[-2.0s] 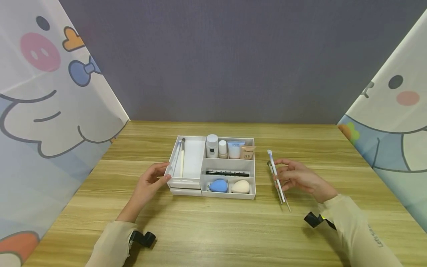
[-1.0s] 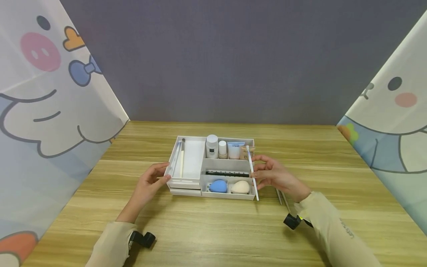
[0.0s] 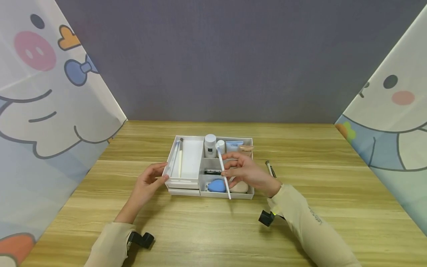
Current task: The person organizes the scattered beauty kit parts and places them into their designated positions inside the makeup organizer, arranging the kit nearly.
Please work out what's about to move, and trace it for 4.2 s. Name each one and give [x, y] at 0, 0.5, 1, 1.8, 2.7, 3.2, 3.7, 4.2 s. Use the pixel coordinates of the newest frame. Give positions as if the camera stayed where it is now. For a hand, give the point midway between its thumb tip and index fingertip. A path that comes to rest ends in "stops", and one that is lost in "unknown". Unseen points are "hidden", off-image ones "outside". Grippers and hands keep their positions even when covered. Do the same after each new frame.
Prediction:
pale blue makeup brush: [223, 171] [212, 169] [205, 160] [191, 151] [189, 157] [186, 159] stops
right hand: [221, 169] [210, 164] [203, 156] [188, 148] [184, 155] [182, 156] [182, 155] [192, 156]

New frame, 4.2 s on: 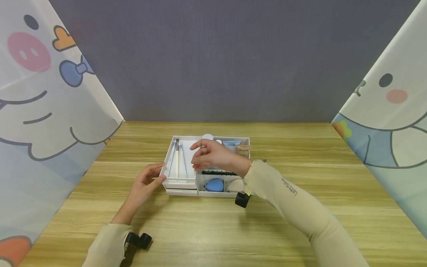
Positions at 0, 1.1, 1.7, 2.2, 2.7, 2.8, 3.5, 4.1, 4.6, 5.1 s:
right hand: [190, 156] [228, 168] [255, 170] [269, 170] [274, 176] [274, 177] [276, 177] [278, 177] [279, 177] [278, 171]

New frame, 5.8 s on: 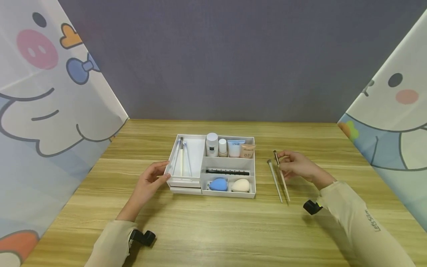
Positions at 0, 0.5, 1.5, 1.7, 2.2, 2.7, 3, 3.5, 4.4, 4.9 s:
beige makeup brush with dark tip: [282, 176] [275, 171] [258, 167] [254, 166] [244, 163] [229, 161] [221, 157] [210, 148] [194, 148] [191, 152]
right hand: [280, 164] [274, 160] [258, 156] [254, 155] [244, 151] [228, 147] [220, 143] [209, 136] [194, 138] [190, 143]

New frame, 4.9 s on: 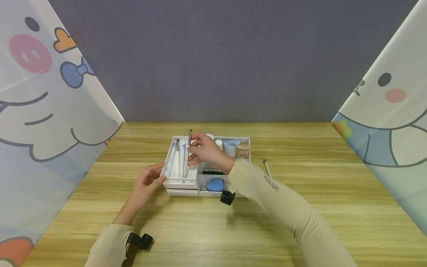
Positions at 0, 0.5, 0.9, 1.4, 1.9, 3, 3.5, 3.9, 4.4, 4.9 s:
cream makeup brush with angled brown bristles: [269, 173] [269, 173] [269, 173] [269, 173] [269, 173] [269, 173] [269, 173] [269, 173] [270, 183] [269, 183]
right hand: [186, 145] [185, 149] [185, 149] [185, 148] [197, 149] [248, 153] [269, 160] [272, 169] [272, 179] [272, 184]

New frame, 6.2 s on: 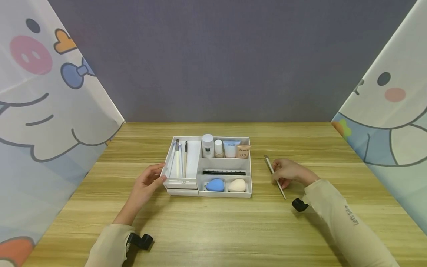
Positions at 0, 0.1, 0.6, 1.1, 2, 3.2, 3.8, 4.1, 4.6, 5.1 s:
cream makeup brush with angled brown bristles: [275, 177] [276, 176] [275, 172] [271, 168] [258, 157] [214, 153] [201, 149] [196, 149] [194, 151] [194, 157]
right hand: [274, 179] [275, 178] [274, 171] [271, 166] [259, 154] [213, 151] [199, 149] [193, 151] [191, 155] [192, 159]

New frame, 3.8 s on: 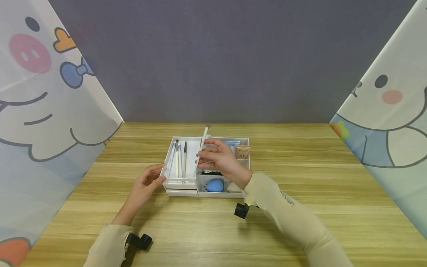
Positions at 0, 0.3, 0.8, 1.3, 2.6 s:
cream makeup brush with angled brown bristles: [201, 149] [196, 149] [193, 151] [194, 157] [188, 159]
right hand: [199, 150] [193, 151] [190, 156] [192, 159] [219, 165]

